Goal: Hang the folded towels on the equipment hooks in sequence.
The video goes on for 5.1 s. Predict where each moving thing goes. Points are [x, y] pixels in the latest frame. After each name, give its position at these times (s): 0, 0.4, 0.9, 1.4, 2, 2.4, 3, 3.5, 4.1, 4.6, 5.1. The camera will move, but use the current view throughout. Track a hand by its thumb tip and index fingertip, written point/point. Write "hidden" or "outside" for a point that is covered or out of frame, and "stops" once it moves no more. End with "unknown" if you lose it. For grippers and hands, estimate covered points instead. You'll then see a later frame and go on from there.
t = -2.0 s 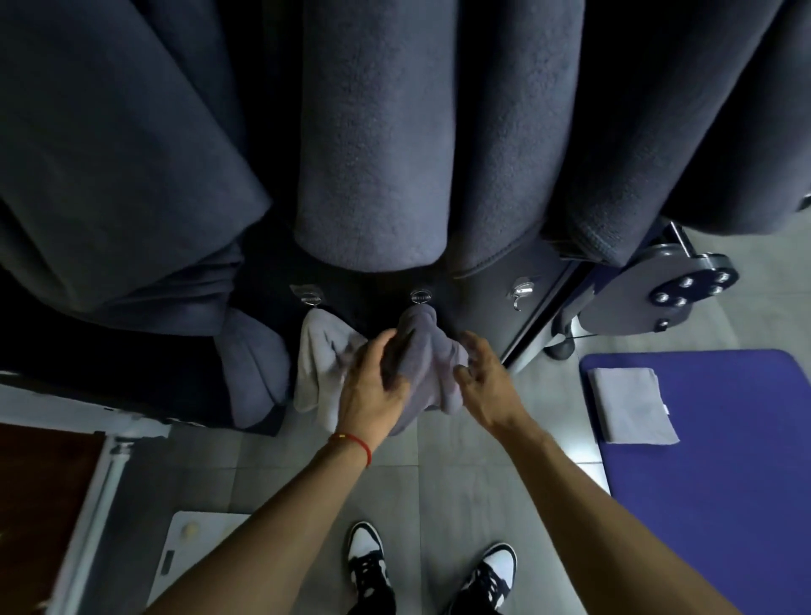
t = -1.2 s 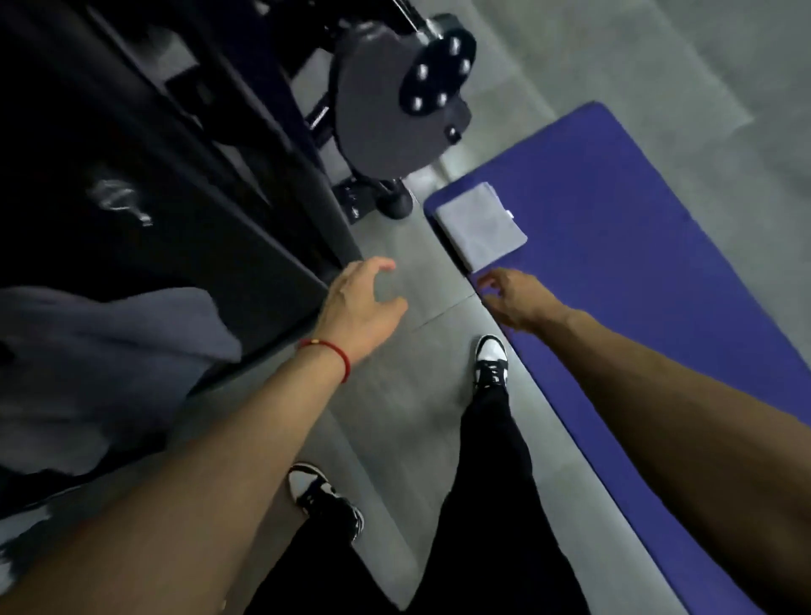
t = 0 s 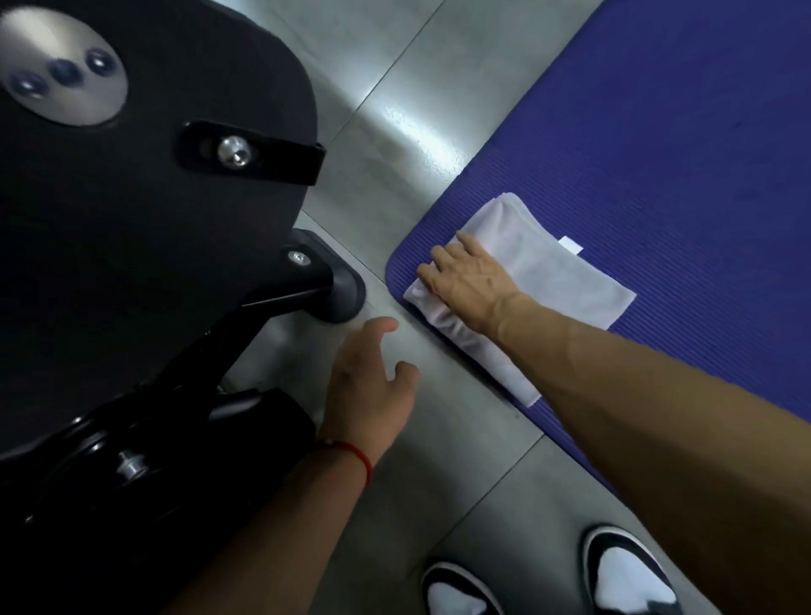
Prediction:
light gray small towel: [526, 285] [651, 356] hidden hidden hidden hidden hidden hidden hidden hidden hidden
left hand: [400, 363]/[397, 320] [526, 560]/[502, 456] unknown
right hand: [442, 286]/[431, 273] [561, 415]/[555, 414] unknown

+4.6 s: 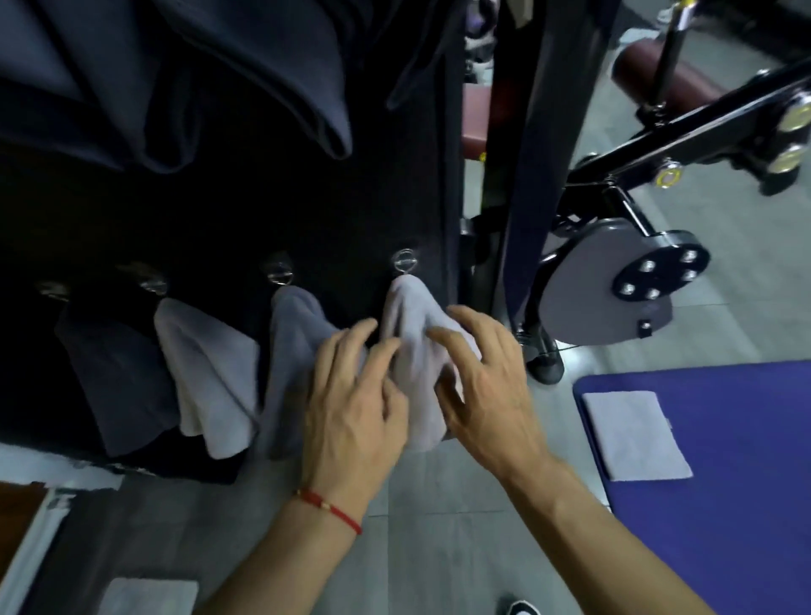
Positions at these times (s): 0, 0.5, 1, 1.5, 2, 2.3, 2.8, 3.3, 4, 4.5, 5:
light gray small towel: [636, 435] [636, 435] [636, 435] [622, 438] [515, 472] [417, 515] [305, 533] [258, 524] [259, 471] [256, 478] [268, 460]
left hand: [387, 386]/[394, 339] [570, 417]/[572, 397] [531, 428]/[534, 412] [489, 451]/[497, 438] [483, 504]/[481, 463] [381, 485]/[377, 473] [300, 482]/[284, 472] [241, 460]/[248, 464] [238, 414]/[242, 411] [250, 435]/[247, 423] [258, 444]/[260, 435]
right hand: [454, 374]/[438, 334] [620, 467]/[617, 450] [602, 417]/[595, 395] [601, 414]/[600, 409] [523, 461]/[529, 448] [445, 484]/[454, 465] [304, 480]/[289, 475] [255, 464]/[259, 459] [270, 423]/[261, 412] [251, 439]/[261, 415] [292, 446]/[301, 443]

